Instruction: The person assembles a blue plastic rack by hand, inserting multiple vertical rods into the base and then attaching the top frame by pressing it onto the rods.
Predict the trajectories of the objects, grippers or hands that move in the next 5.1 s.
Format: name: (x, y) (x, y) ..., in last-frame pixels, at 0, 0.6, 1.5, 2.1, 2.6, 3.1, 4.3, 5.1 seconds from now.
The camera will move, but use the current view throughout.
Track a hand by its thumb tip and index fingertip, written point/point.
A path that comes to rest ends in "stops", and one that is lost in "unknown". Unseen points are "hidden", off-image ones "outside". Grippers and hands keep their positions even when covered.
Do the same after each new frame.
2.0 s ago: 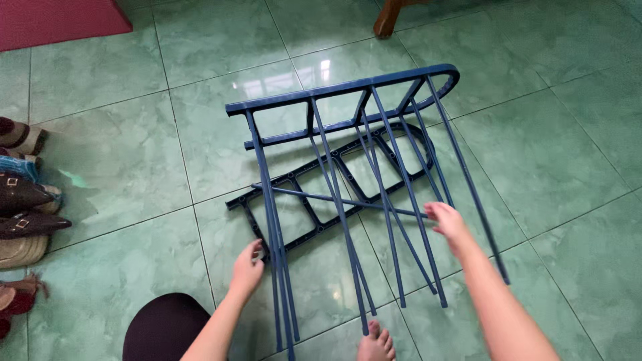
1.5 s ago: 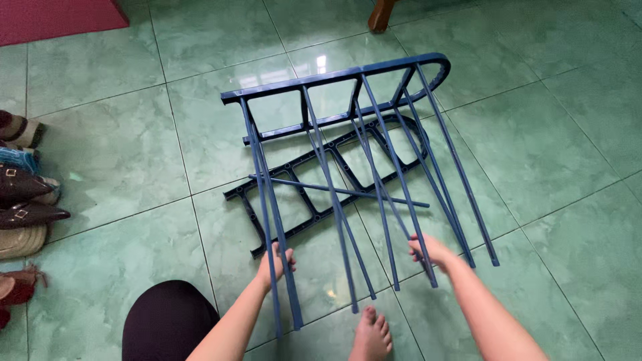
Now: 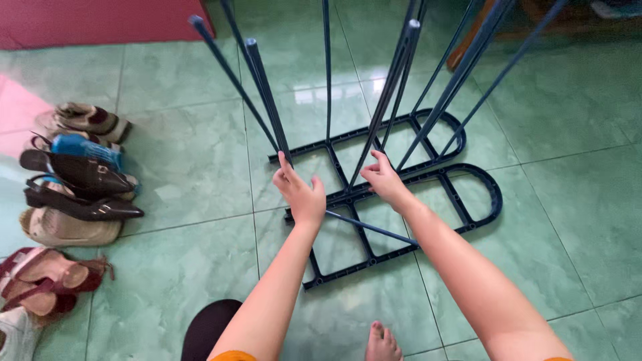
blue plastic rod: (386, 233) (399, 237) (422, 205) (384, 88) (363, 19) (353, 48) (354, 43) (359, 41)
left hand: (313, 179)/(279, 155) (322, 241)/(320, 222) (357, 229)/(354, 228) (348, 156)/(342, 138) (352, 88)/(351, 79) (351, 108)/(348, 98) (353, 99)/(352, 87) (357, 88)/(362, 84)
right hand: (364, 174)/(373, 154) (385, 238)/(383, 235) (404, 180)/(430, 177) outside/(426, 19) outside outside/(374, 7) outside outside

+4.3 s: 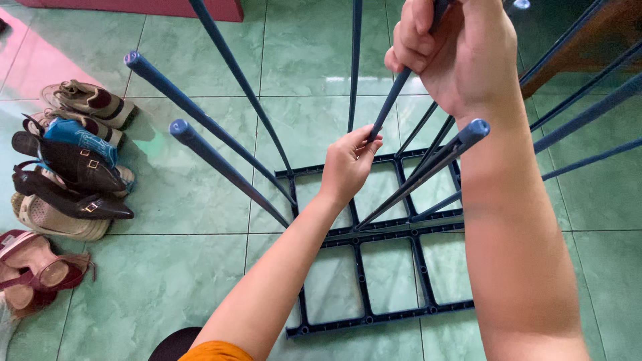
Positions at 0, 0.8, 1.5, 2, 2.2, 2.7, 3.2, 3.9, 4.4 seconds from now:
blue plastic rod: (386, 108) (394, 104) (394, 103) (395, 104) (394, 106) (388, 111) (391, 107) (398, 113) (374, 93)
left hand: (378, 142)/(380, 128) (386, 131)/(392, 125) (386, 132)/(392, 128) (386, 132)/(391, 129) (386, 132)/(392, 128) (380, 135)/(384, 135) (379, 139)/(384, 138) (364, 134)/(382, 120) (396, 58)/(383, 74)
right hand: outside/(437, 47) outside/(427, 21) outside/(424, 19) outside/(423, 18) outside/(423, 17) (440, 14)/(397, 43) (409, 73)/(383, 108) (399, 94)/(387, 121) (361, 85)/(358, 92)

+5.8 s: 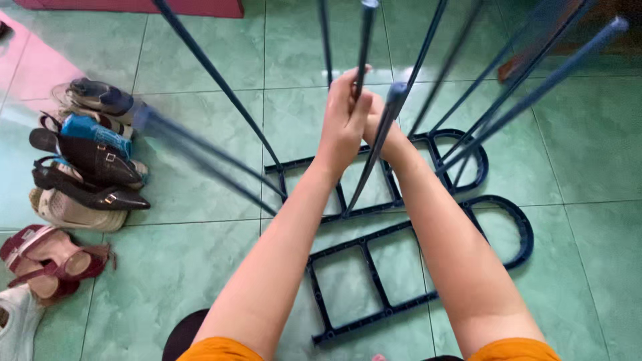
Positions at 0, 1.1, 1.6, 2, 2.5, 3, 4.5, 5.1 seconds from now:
blue rack side frame with rods attached: (376, 180) (377, 186) (345, 175) (338, 178) stops
blue plastic rod: (356, 100) (253, 91) stops
blue plastic rod: (522, 100) (522, 100) (522, 100) (346, 130) (369, 139) (461, 164) (478, 156) (465, 135)
left hand: (371, 97)/(366, 79) (361, 202)/(356, 196) (296, 186)/(294, 185) (333, 225)/(306, 214) (380, 203)/(371, 197) (429, 195)/(428, 194) (436, 174)/(445, 162) (484, 123)/(479, 125)
right hand: (345, 102)/(339, 98) (375, 207)/(374, 206) (390, 200)/(390, 202) (356, 191)/(364, 181) (401, 218)/(401, 230) (463, 225)/(454, 200) (452, 123)/(447, 148) (443, 118)/(435, 128)

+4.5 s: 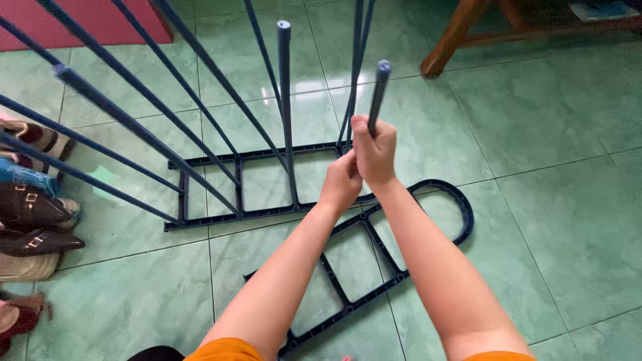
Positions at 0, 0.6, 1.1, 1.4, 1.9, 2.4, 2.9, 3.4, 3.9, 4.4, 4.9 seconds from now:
blue rack side frame with rods attached: (279, 183) (279, 183) (279, 183) (279, 183) (279, 183) (279, 183) (279, 183) (284, 179) (274, 191) (268, 244) (263, 241)
blue plastic rod: (369, 140) (356, 123) (362, 131) (373, 141) (361, 152) (380, 136) stops
left hand: (364, 169)/(370, 157) (379, 113)/(378, 116) (377, 120)/(375, 122) (392, 130)/(384, 137) (378, 130)/(377, 133) (341, 196)/(333, 172) (286, 236)/(283, 225) (270, 226)/(274, 215) (275, 207)/(273, 200) (267, 218)/(265, 214) (264, 234)/(252, 209)
right hand: (359, 118)/(361, 141) (356, 116)/(353, 126) (367, 120)/(347, 126) (369, 130)/(355, 131) (363, 130)/(358, 131) (356, 181)/(371, 167) (344, 232)/(356, 217) (349, 228)/(352, 217) (363, 204)/(369, 196) (363, 217)/(371, 214) (357, 213)/(364, 211)

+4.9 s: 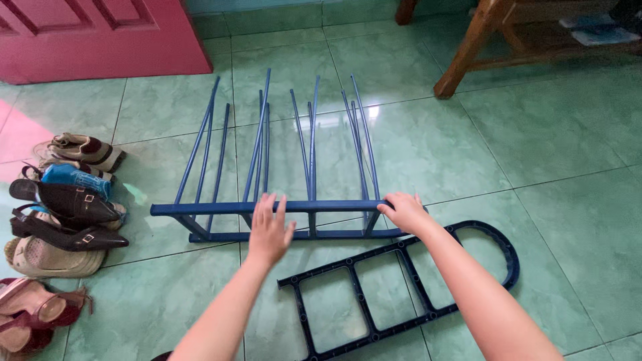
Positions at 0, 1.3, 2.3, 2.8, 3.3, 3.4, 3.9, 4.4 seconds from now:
blue rack side frame with rods attached: (296, 221) (308, 164) (291, 125) (295, 133) (299, 150) (298, 145) (325, 151) (308, 126)
bare blue rack side frame: (399, 288) (399, 288) (370, 231) (345, 191) stops
blue plastic rod: (366, 138) (368, 109) (348, 80) (373, 90) hidden hidden hidden hidden
left hand: (293, 223)/(283, 199) (310, 227)/(308, 215) (304, 212)/(304, 201) (299, 208)/(306, 203) (301, 200)/(312, 192) (302, 194)/(312, 184) (320, 193)/(324, 187) (313, 178)/(319, 169)
right hand: (379, 207)/(385, 206) (373, 283)/(378, 270) (332, 220)/(338, 213) (361, 221)/(367, 221) (351, 214)/(358, 207) (355, 222)/(362, 214) (354, 213)/(369, 220) (348, 185)/(367, 171)

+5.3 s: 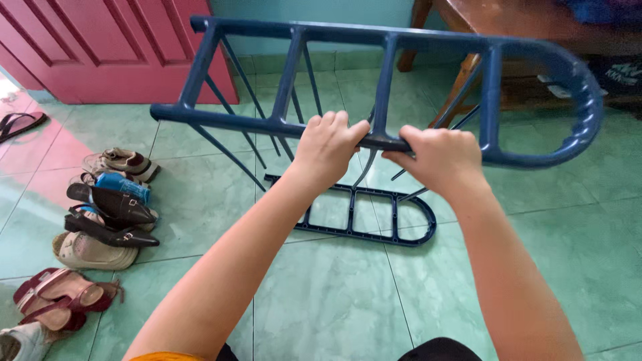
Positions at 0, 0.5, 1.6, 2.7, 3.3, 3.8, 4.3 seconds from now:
blue rack side frame with rods attached: (376, 88) (375, 93) (362, 81) (373, 61) (366, 59) (372, 73) (375, 76)
left hand: (355, 147)/(360, 133) (359, 145)/(364, 128) (368, 126)/(373, 102) (373, 92)/(378, 65) (395, 143)/(363, 102) (376, 131)/(374, 105) (377, 135)/(375, 106)
right hand: (383, 156)/(415, 149) (387, 156)/(422, 149) (390, 128)/(420, 112) (421, 171)/(420, 187) (432, 164)/(423, 183) stops

